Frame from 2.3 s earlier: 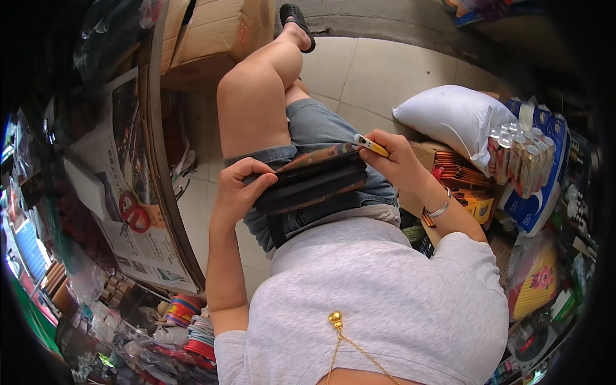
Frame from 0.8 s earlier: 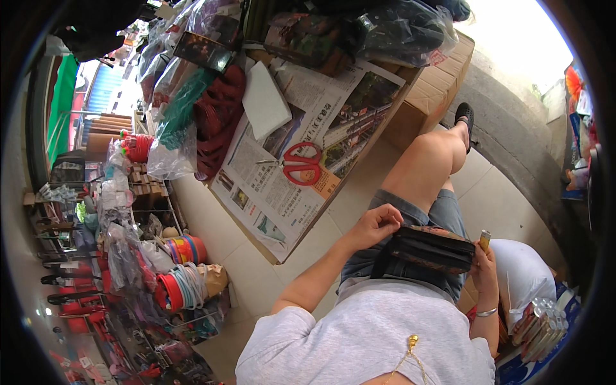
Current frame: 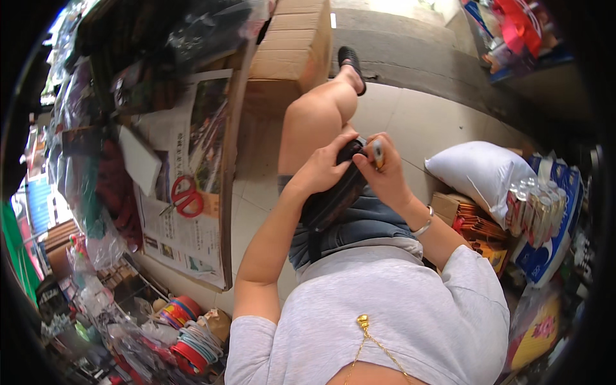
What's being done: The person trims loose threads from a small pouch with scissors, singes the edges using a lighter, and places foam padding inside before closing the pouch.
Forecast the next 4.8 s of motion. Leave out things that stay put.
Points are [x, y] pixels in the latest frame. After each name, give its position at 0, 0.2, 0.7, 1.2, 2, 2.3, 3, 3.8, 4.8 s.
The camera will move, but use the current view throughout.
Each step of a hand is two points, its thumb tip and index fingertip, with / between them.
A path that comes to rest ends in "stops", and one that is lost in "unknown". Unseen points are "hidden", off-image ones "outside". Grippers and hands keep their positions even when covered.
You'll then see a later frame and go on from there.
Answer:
camouflage zip pouch with black lining: [335, 189] [335, 189] [323, 169] [321, 184] [324, 195] stops
yellow lighter: [378, 154] [375, 189] [332, 234] [345, 186] [334, 165] [327, 177] [325, 179] [325, 179] [320, 179]
left hand: [351, 162]/[356, 135] [336, 159]/[343, 136] [305, 157]/[302, 132] [303, 172]/[294, 147] [306, 189]/[289, 165] [305, 190]/[287, 166] [313, 203]/[284, 184] [319, 203]/[287, 186] [317, 203]/[281, 186]
right hand: [355, 160]/[368, 159] [367, 179]/[375, 175] [328, 215]/[334, 207] [331, 201]/[333, 190] [333, 174]/[328, 169] [327, 180]/[321, 173] [324, 168]/[332, 186] [326, 174]/[330, 180] [319, 174]/[327, 180]

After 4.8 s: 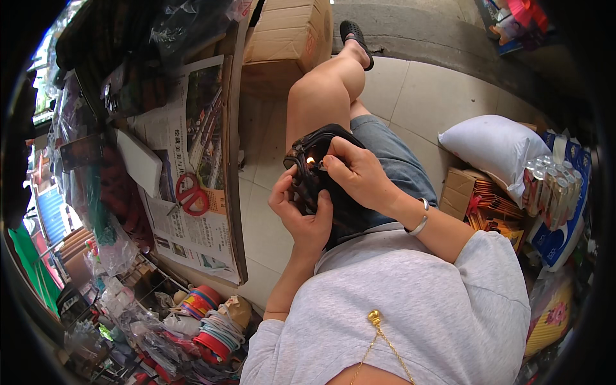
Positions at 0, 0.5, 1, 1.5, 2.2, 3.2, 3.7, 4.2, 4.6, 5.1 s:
camouflage zip pouch with black lining: [330, 183] [330, 183] [331, 184] [332, 181] [332, 181] [320, 185] [321, 176] stops
yellow lighter: [326, 165] [327, 167] [331, 173] [332, 166] [332, 168] [351, 182] [349, 162] [356, 158] [338, 176] [323, 162]
right hand: [325, 160]/[334, 165] [327, 161]/[334, 166] [329, 164]/[336, 170] [331, 159]/[337, 166] [330, 160]/[337, 167] [354, 164]/[343, 180] [351, 138]/[341, 157] [356, 133]/[346, 152] [332, 182]/[311, 152] [326, 173]/[301, 138]

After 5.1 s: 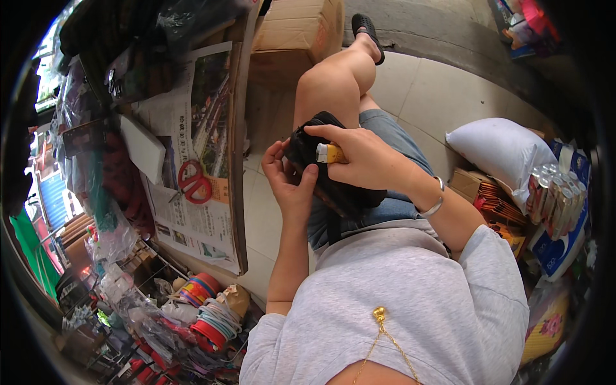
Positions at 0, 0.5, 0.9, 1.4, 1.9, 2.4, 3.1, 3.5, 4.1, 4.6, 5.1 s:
camouflage zip pouch with black lining: [329, 171] [330, 170] [319, 162] [308, 166] [320, 174] [332, 170] [339, 158] [339, 161] [335, 174] [338, 171] [365, 153]
yellow lighter: [331, 154] [325, 155] [317, 180] [305, 204] [370, 173] [368, 153] [415, 136] [373, 126] [358, 123] [362, 127] [422, 112]
left hand: [315, 165]/[276, 142] [311, 167]/[275, 144] [299, 171]/[267, 147] [285, 181]/[262, 152] [291, 171]/[265, 146] [297, 174]/[260, 150] [320, 170]/[310, 135] [334, 183]/[313, 134] [323, 185]/[305, 158] [329, 208]/[333, 186] [356, 180]/[371, 158]
right hand: [333, 166]/[310, 129] [328, 165]/[307, 136] [328, 190]/[306, 171] [315, 211]/[296, 191] [356, 191]/[353, 155] [373, 172]/[350, 140] [394, 139]/[407, 140] [353, 147]/[362, 126] [344, 150]/[347, 130] [340, 145]/[349, 130] [407, 128]/[411, 113]

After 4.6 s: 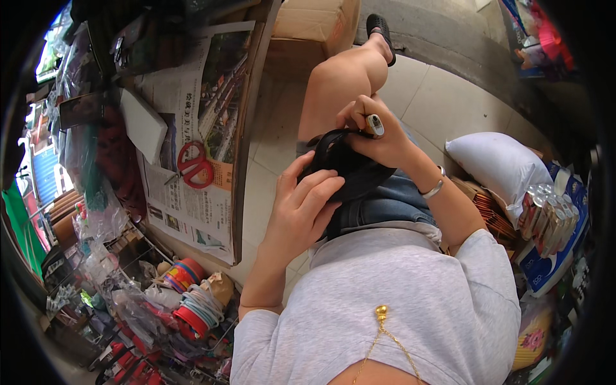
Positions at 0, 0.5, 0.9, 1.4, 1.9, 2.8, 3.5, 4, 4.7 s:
camouflage zip pouch with black lining: [346, 167] [375, 152] [381, 158] [376, 170] [375, 175] [369, 172] stops
yellow lighter: [374, 125] [436, 118] [414, 155] [426, 153] [415, 144] hidden hidden [378, 161] [379, 160]
left hand: [333, 203]/[341, 182] [362, 177]/[382, 158] [381, 188]/[376, 149] [372, 121]/[390, 117] [377, 139]/[393, 143] [354, 111]/[355, 131] stops
right hand: [350, 141]/[362, 127] [419, 132]/[425, 118] [395, 156]/[391, 146] [407, 158]/[403, 152] [406, 148]/[399, 145] [386, 154]/[385, 161] [379, 156]/[378, 163] stops

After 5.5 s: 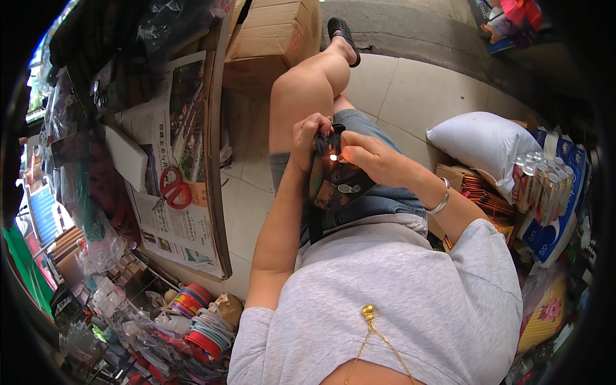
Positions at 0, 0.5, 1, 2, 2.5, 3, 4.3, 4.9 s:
camouflage zip pouch with black lining: [337, 173] [337, 173] [338, 176] [352, 190] [352, 190] [352, 190] [332, 176] [328, 177]
yellow lighter: [345, 157] [343, 160] [342, 155] [367, 171] [368, 173] [367, 171] [182, 102] [166, 109]
left hand: [314, 116]/[323, 134] [314, 117]/[324, 135] [319, 120]/[326, 137] [339, 141]/[342, 137] unknown
right hand: [343, 151]/[346, 160] [341, 152]/[344, 160] [340, 151]/[342, 159] [366, 163]/[366, 164] [369, 164]/[373, 167] [367, 165]/[373, 167] [187, 110]/[170, 102] [334, 144]/[330, 140]

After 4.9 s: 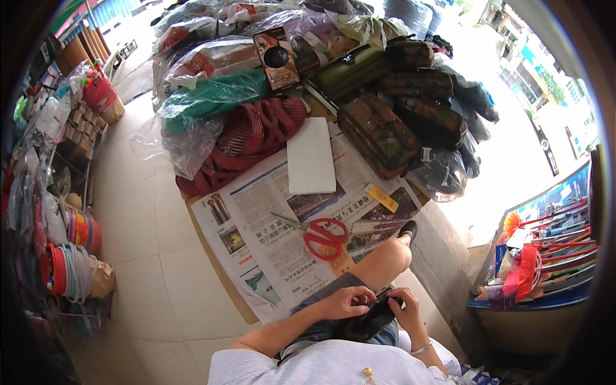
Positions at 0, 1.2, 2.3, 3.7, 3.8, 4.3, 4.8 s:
camouflage zip pouch with black lining: [371, 316] [366, 296] [372, 295] [350, 307] stops
white foam pad: [311, 157] [311, 157] [316, 147] [386, 283] [386, 282] [382, 277] [392, 279]
left hand: [365, 312]/[374, 299] [328, 333]/[341, 323] [308, 182]/[300, 137] [257, 83]/[273, 76] [258, 82]/[273, 76] [256, 82]/[261, 61] [326, 202]/[348, 196]
right hand: [388, 301]/[389, 298] [361, 311]/[363, 303] [369, 309]/[371, 300] [375, 307]/[376, 298] [374, 306]/[376, 297] [373, 301]/[375, 292] [380, 302]/[381, 291]

